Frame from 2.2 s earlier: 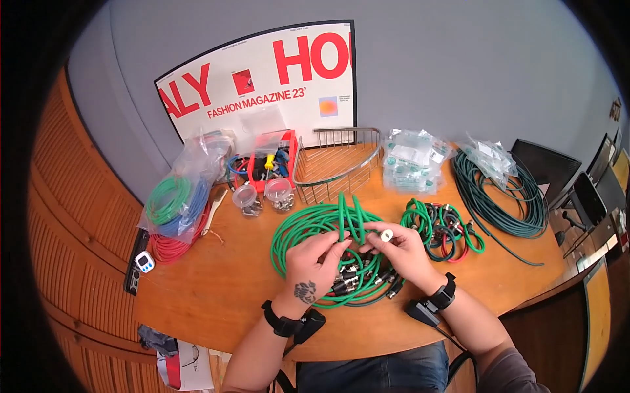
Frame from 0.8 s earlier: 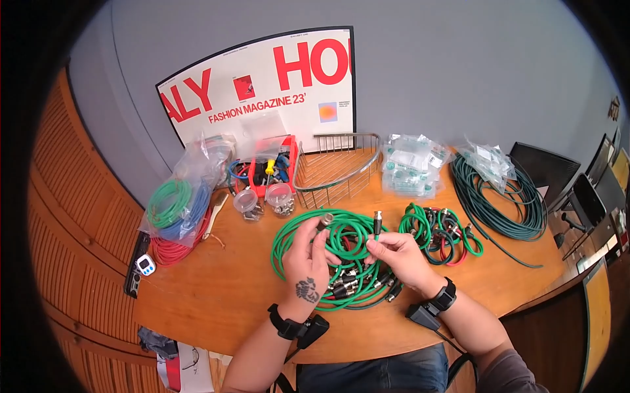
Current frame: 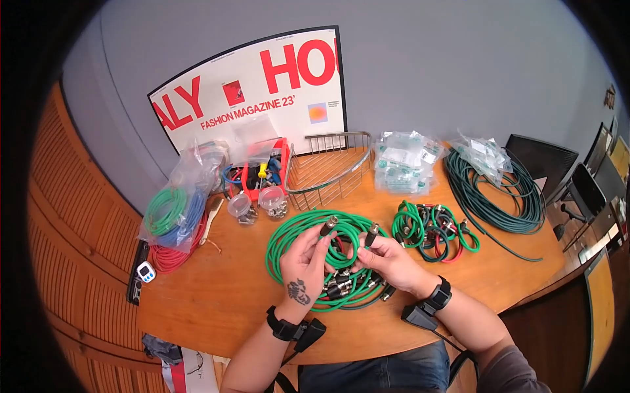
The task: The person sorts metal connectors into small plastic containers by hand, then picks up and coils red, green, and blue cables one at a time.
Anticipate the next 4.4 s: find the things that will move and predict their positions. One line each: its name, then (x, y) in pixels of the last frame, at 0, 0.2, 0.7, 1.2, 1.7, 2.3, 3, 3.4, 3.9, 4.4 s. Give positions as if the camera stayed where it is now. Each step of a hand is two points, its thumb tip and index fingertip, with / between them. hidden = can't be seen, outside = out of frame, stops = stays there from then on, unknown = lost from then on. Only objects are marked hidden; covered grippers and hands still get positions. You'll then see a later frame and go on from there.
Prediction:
short green cable with metal connectors: (342, 248) (340, 250) (338, 248) (345, 254) (344, 247) (342, 244) (351, 249) (353, 251) (362, 252) (356, 251)
left hand: (328, 240)/(325, 224) (326, 243)/(322, 227) (313, 240)/(313, 228) (332, 252)/(329, 240) (329, 243)/(325, 236) (329, 245)/(325, 237) (336, 246)/(332, 235) (333, 243)/(334, 231) (341, 258)/(352, 245) (346, 259)/(347, 242)
right hand: (359, 252)/(351, 257) (357, 253)/(347, 258) (359, 248)/(349, 224) (355, 250)/(351, 227) (348, 272)/(345, 224) (351, 260)/(349, 227) (354, 247)/(345, 227) (360, 243)/(356, 238) (371, 235)/(352, 238) (369, 235)/(348, 232)

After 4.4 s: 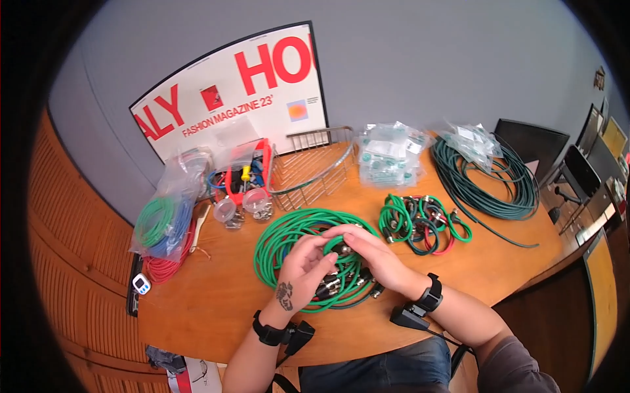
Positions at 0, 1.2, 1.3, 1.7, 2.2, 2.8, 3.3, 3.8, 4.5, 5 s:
short green cable with metal connectors: (340, 251) (419, 202) (418, 204) (423, 204) stops
short green cable with metal connectors: hidden hidden hidden hidden (306, 234) (308, 242) (325, 202) (273, 269) (307, 231) (401, 203)
left hand: (330, 258)/(331, 241) (279, 235)/(278, 215) (262, 229)/(262, 212) (271, 244)/(266, 244) (273, 250)/(268, 241) (274, 229)/(274, 213) (290, 235)/(290, 224) (248, 222)/(244, 222) (278, 267)/(290, 206) (337, 295)/(342, 281)
right hand: (351, 233)/(329, 231) (417, 209)/(413, 186) (416, 211)/(410, 190) (359, 247)/(351, 240) (350, 258)/(339, 251) (341, 247)/(340, 239) (370, 214)/(361, 211) (345, 289)/(331, 267) (382, 205)/(370, 203) (425, 177)/(412, 174)

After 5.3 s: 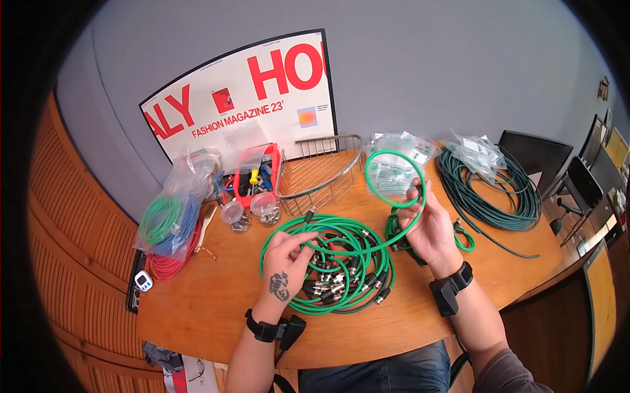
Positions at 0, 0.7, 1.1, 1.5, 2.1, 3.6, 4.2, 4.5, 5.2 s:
short green cable with metal connectors: (394, 211) (361, 248) (353, 258) (346, 247) (341, 242) (326, 238) (336, 246) (336, 245) (333, 251)
left hand: (311, 249)/(314, 240) (313, 247)/(307, 231) (321, 252)/(318, 242) (314, 241)/(313, 237) (301, 236)/(307, 234) (305, 238)/(300, 229) (309, 244)/(305, 235) (303, 243)/(300, 229) (309, 245)/(311, 230)
right hand: (431, 184)/(418, 184) (385, 206)/(381, 205) (374, 222)/(364, 227) (363, 233)/(351, 221) (356, 241)/(348, 234) (351, 252)/(345, 244) (357, 238)/(357, 244) (364, 229)/(365, 238) (354, 245)/(341, 244)

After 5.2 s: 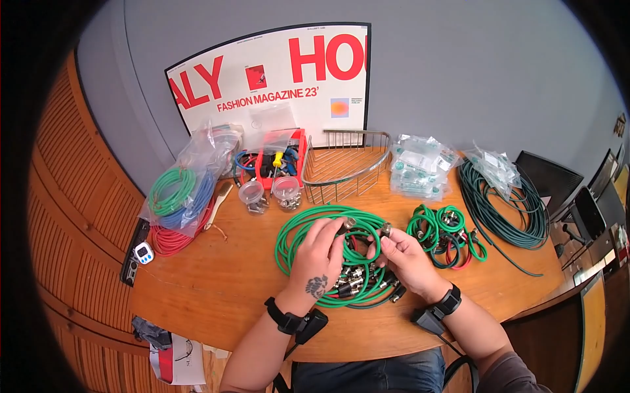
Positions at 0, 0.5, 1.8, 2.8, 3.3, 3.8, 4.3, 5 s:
short green cable with metal connectors: (360, 244) (363, 228) (357, 240) (361, 241) (361, 240) (361, 239) (376, 249) (383, 250)
left hand: (337, 234)/(342, 219) (337, 229)/(335, 215) (338, 237)/(335, 227) (348, 241)/(348, 230) (347, 238)/(348, 229) (347, 237)/(348, 234) (359, 244)/(361, 233) (362, 253)/(370, 237)
right hand: (383, 240)/(369, 237) (392, 231)/(380, 232) (380, 240)/(370, 229) (375, 248)/(380, 220) (366, 259)/(362, 234) (369, 258)/(365, 239) (374, 248)/(372, 231) (402, 229)/(383, 228)

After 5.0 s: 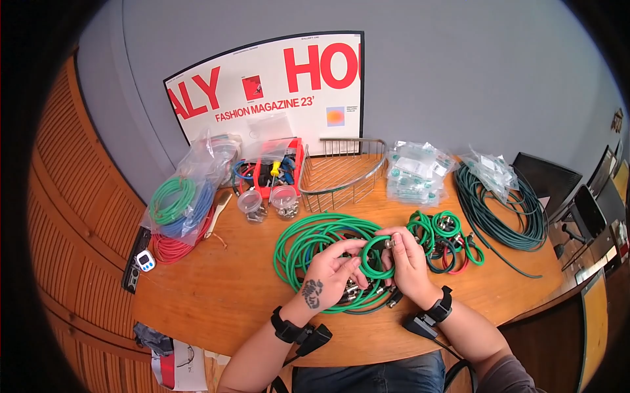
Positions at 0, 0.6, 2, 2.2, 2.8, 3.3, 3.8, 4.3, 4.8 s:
short green cable with metal connectors: (378, 256) (388, 232) (445, 225) stops
short green cable with metal connectors: hidden hidden (337, 230) (336, 231) (320, 261) (347, 253) (348, 262) (349, 249) (329, 270)
left hand: (357, 259)/(365, 244) (345, 251)/(350, 239) (300, 244)/(295, 242) (301, 233)/(298, 235) (256, 211)/(262, 212) (297, 219)/(299, 218) (317, 253)/(330, 226) (323, 243)/(331, 222) (320, 236)/(354, 241)
right hand: (396, 236)/(378, 235) (405, 223)/(401, 209) (380, 258)/(379, 251) (381, 260)/(374, 252) (394, 251)/(386, 243) (410, 235)/(394, 224) (398, 233)/(388, 221) (409, 220)/(399, 217) (405, 223)/(390, 223)

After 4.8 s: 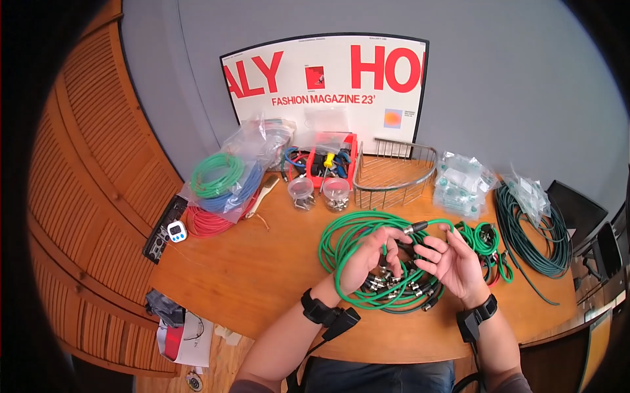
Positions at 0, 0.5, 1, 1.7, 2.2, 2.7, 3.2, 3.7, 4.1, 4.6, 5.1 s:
short green cable with metal connectors: (379, 265) (409, 272) (405, 239) (398, 247) (392, 254) (403, 255) (407, 258) (405, 256) (407, 258) (404, 256) (402, 250)
left hand: (381, 230)/(408, 240) (385, 244)/(392, 234) (372, 224)/(377, 223) (375, 225)/(385, 236) (378, 222)/(379, 215) (390, 237)/(396, 227) (399, 248)/(399, 238) (389, 244)/(394, 236) (397, 249)/(396, 243) (393, 244)/(392, 244) (392, 245)/(388, 259)
right hand: (455, 230)/(442, 228) (457, 238)/(448, 228) (429, 255)/(430, 222) (429, 262)/(415, 257) (422, 260)/(422, 232) (432, 247)/(432, 232) (434, 246)/(427, 238) (425, 261)/(423, 239) (418, 269)/(416, 243) (419, 269)/(416, 252) (415, 273)/(419, 245)

